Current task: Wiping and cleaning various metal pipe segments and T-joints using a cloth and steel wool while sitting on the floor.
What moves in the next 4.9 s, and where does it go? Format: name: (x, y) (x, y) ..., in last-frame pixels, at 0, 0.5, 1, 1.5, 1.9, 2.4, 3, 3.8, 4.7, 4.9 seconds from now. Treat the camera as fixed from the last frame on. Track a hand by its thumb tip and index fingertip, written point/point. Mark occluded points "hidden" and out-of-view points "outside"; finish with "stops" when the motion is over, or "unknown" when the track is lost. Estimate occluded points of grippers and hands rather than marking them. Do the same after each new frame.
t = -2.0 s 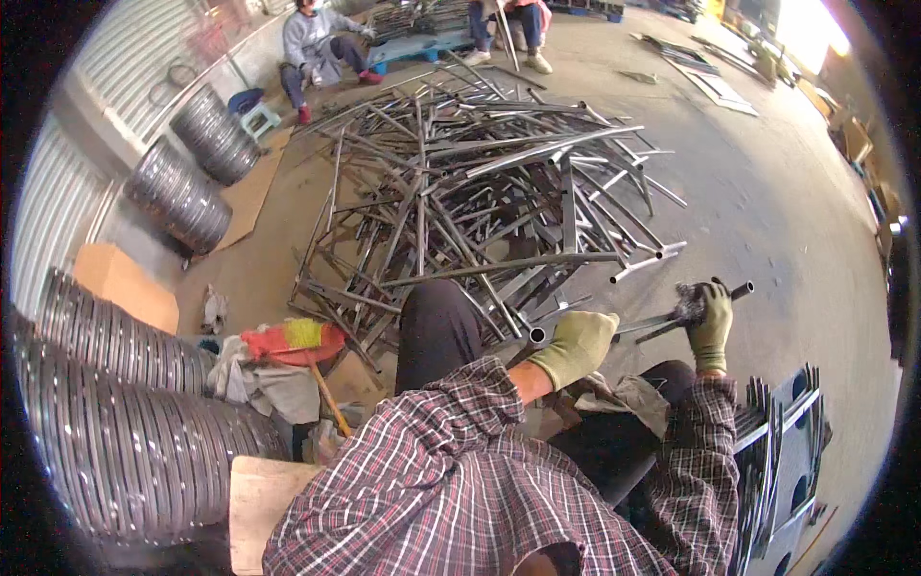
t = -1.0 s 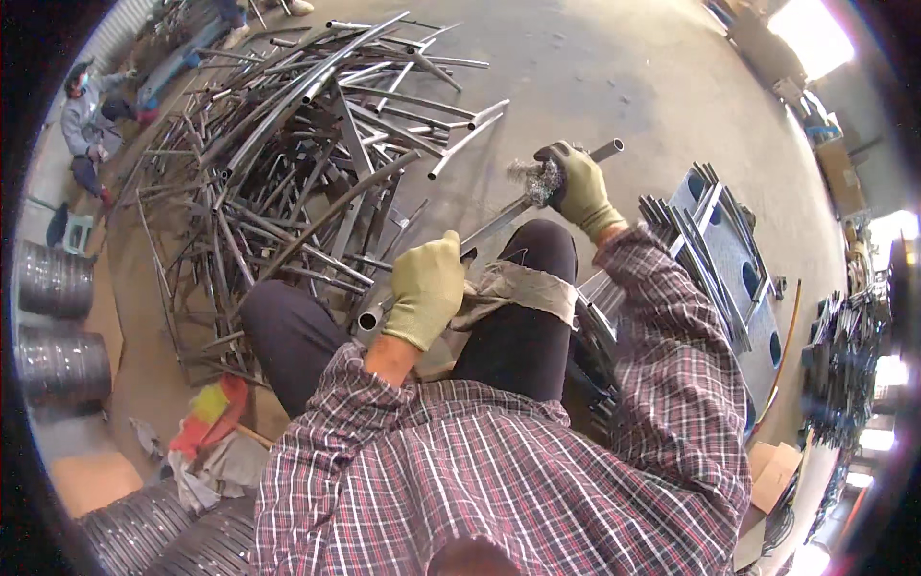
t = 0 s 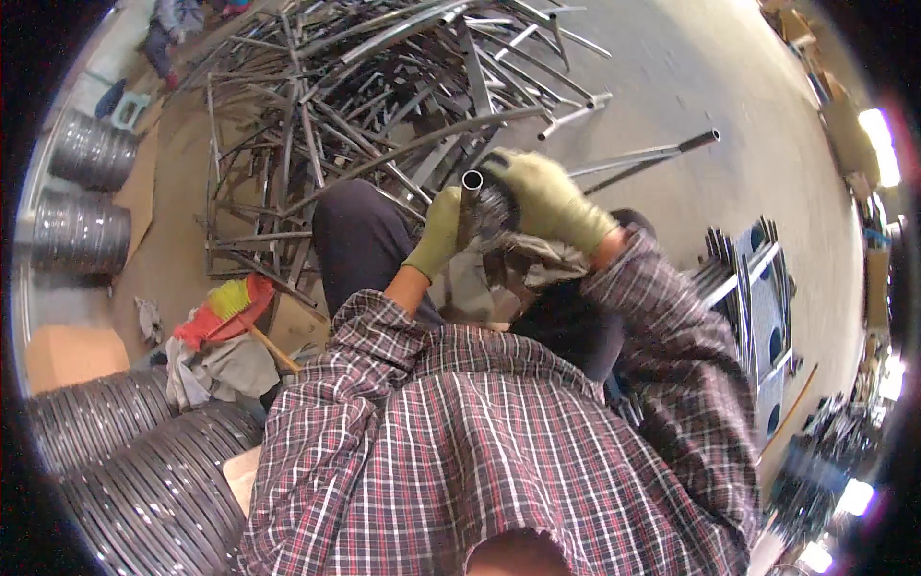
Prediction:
H-shaped metal tube frame: (576, 171) (609, 188) (586, 194) (572, 192) (574, 193) (567, 193) (570, 192) (567, 193) stops
steel wool ball: (494, 206) (514, 212) (473, 223) stops
left hand: (468, 196)/(474, 202) (495, 222)/(493, 230) (462, 204)/(474, 205) (453, 201)/(469, 199) (455, 199)/(471, 196) (446, 200)/(463, 196) stops
right hand: (506, 201)/(484, 173) (519, 211)/(506, 184) (481, 214)/(455, 197) (483, 209)/(460, 195) stops

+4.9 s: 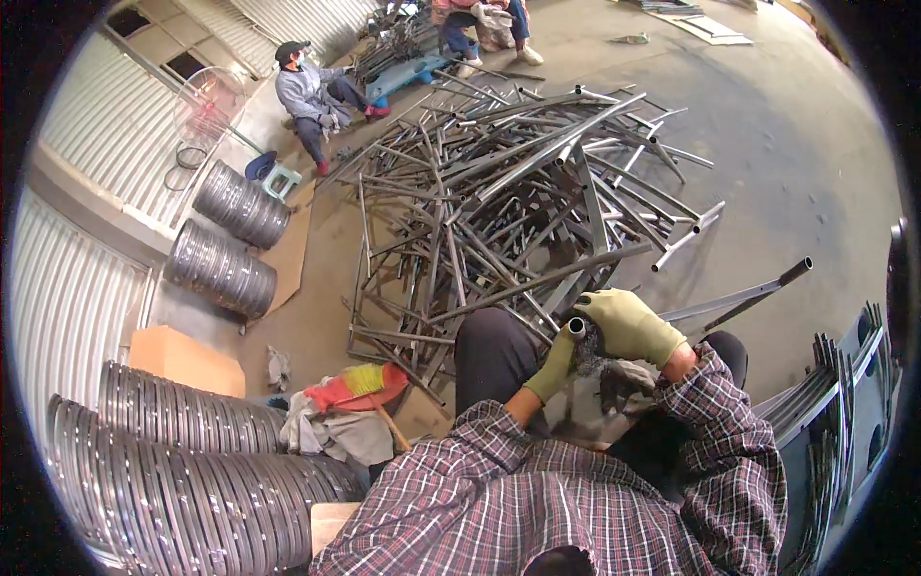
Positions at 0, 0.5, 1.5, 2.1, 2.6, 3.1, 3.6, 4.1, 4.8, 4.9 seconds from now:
H-shaped metal tube frame: (673, 315) (674, 315) (649, 308) (658, 301) (675, 300) (669, 301) (667, 287) (670, 285) (667, 317) (662, 318)
steel wool ball: (586, 347) (586, 348) (698, 289) (736, 285) (646, 302) (624, 315) (779, 329) (733, 287) (745, 283) (750, 267)
left hand: (571, 321)/(588, 319) (569, 322)/(585, 318) (584, 333)/(588, 330) (579, 330)/(583, 330) (586, 334)/(589, 328) (575, 334)/(584, 332) (580, 327)/(577, 313) (661, 305)/(660, 261) (646, 335)/(636, 328) (635, 350)/(618, 335)
right hand: (597, 336)/(581, 321) (594, 338)/(577, 320) (700, 300)/(693, 279) (718, 301)/(720, 259) (646, 319)/(642, 302) (623, 327)/(615, 309) (778, 336)/(796, 304) (735, 290)/(730, 284) (755, 287)/(751, 264) (765, 263)/(755, 244)

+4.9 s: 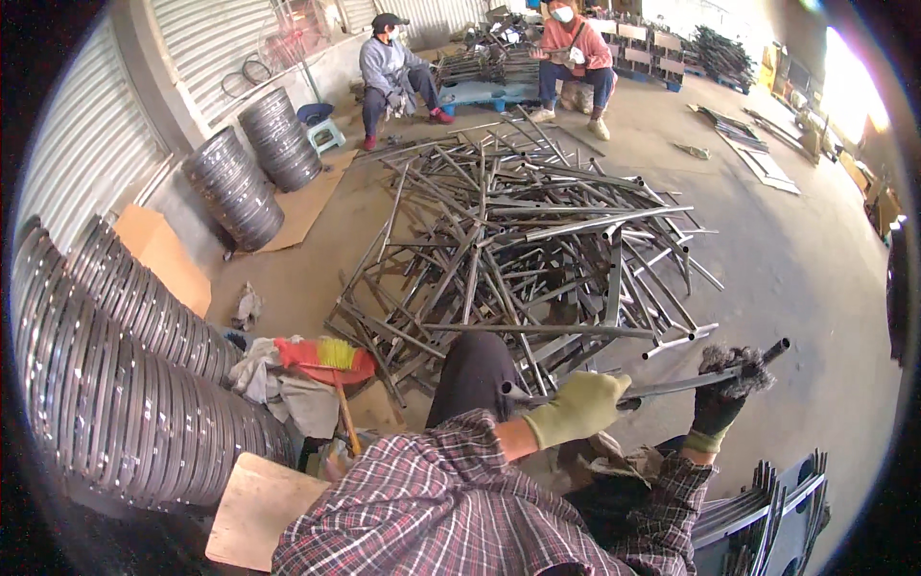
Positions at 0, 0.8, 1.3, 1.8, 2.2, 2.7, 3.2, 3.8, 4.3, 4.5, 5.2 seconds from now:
H-shaped metal tube frame: (655, 389) (730, 315) (656, 433) (574, 437) (571, 447) (572, 434) (567, 430) (555, 439) (553, 435) (548, 438) (554, 398)
steel wool ball: (735, 372) (850, 191) (701, 366) (567, 384) (553, 411) (551, 387) (556, 394) (554, 401) (551, 399) (551, 402) (568, 431)
left hand: (627, 407)/(617, 391) (687, 389)/(689, 358) (599, 428)/(616, 418) (730, 339)/(708, 350) (719, 349)/(696, 350) (702, 335)/(684, 335) (705, 351)/(690, 338) (707, 363)/(692, 351) (705, 356)/(689, 343) (702, 363)/(678, 353) (669, 333)/(667, 329)
right hand: (748, 372)/(745, 355) (872, 169)/(806, 88) (720, 349)/(720, 313) (576, 384)/(589, 349) (562, 432)/(597, 352) (563, 377)/(565, 344) (571, 379)/(576, 334) (567, 392)/(575, 340) (565, 393)/(574, 340) (563, 395)/(568, 342) (553, 429)/(564, 406)

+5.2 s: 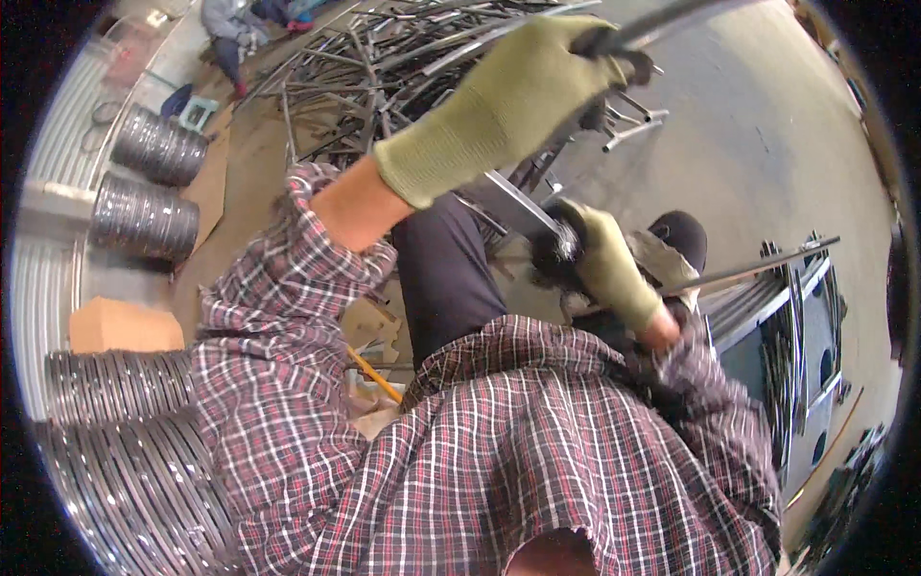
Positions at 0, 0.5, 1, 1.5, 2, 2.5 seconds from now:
H-shaped metal tube frame: (518, 206) (528, 191) (586, 217) (587, 207) (544, 208) (540, 206)
steel wool ball: (555, 248) (532, 211) (595, 284) (578, 245) (548, 237) (600, 292)
left hand: (629, 72)/(623, 76) (635, 65)/(635, 78) (665, 67)/(632, 73) (660, 96)/(632, 104) (655, 41)/(625, 61) (659, 40)/(632, 56)
right hand: (538, 251)/(537, 220) (509, 210)/(510, 173) (589, 276)/(591, 243) (570, 236)/(565, 198) (542, 230)/(535, 193) (592, 286)/(590, 246)

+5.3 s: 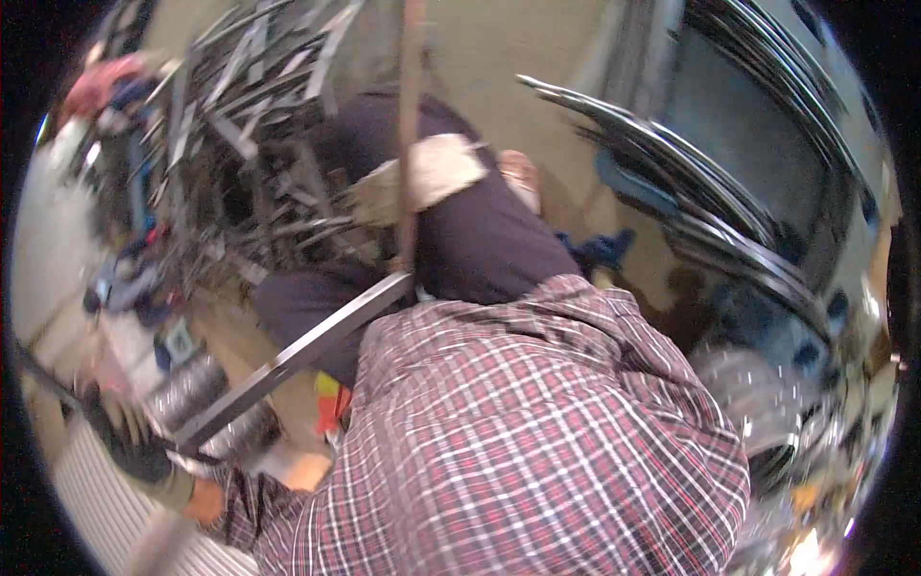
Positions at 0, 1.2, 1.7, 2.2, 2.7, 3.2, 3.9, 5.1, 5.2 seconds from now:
H-shaped metal tube frame: (295, 356) (121, 336) hidden (138, 123) (256, 82) (266, 124) (285, 154) (300, 163) (298, 166)
blue cloth: (597, 249) (305, 143) hidden (178, 64) (244, 237) (315, 84) (352, 49) (334, 111) (331, 107)
right hand: (586, 260)/(593, 255) (228, 127)/(206, 108) (228, 36)/outside (154, 84)/(140, 93) (225, 202)/(213, 202) (272, 90)/(262, 83) (338, 28)/(320, 25) (328, 98)/(297, 102) (323, 85)/(289, 92)

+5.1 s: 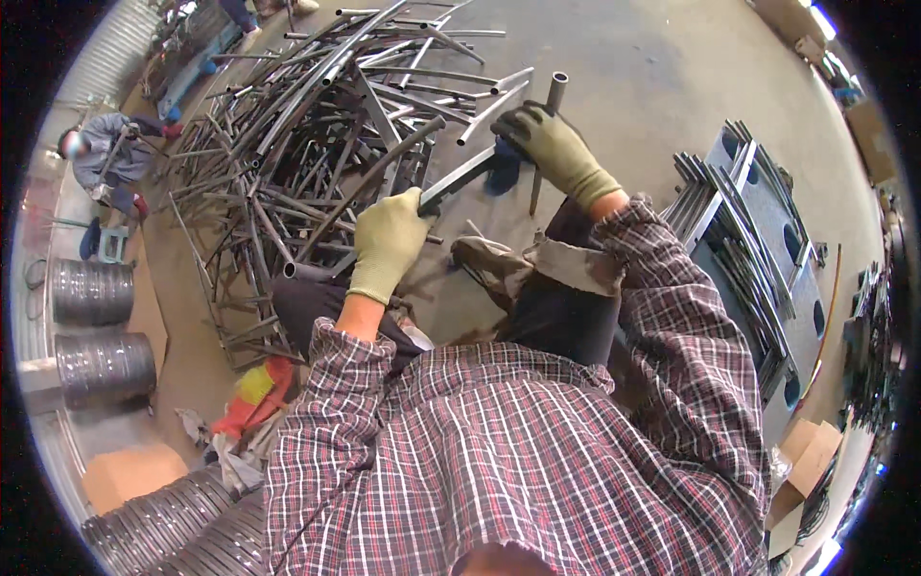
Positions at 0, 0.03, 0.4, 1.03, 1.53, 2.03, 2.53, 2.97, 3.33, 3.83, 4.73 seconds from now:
H-shaped metal tube frame: (453, 179) (453, 179) (476, 165) (486, 175) (475, 190) (438, 147) (442, 34) (500, 7) outside (435, 62) (426, 169)
blue cloth: (504, 166) (508, 162) (516, 175) (527, 151) (527, 156) (556, 52) (497, 10) (444, 53) (385, 115) (514, 28) (451, 115)
left hand: (431, 220)/(417, 208) (429, 217)/(415, 205) (429, 214)/(417, 200) (442, 223)/(431, 212) (437, 235)/(431, 215) (208, 338)/(184, 297) (416, 200)/(424, 190) (414, 209)/(409, 188) (398, 212)/(406, 198) (371, 254)/(384, 244) (443, 174)/(426, 130)
right hand: (512, 154)/(490, 138) (520, 145)/(497, 127) (551, 143)/(527, 142) (577, 127)/(537, 113) (558, 130)/(533, 118) (588, 2)/(565, 3) outside outside (372, 65)/(358, 61) outside (489, 72)/(447, 68)

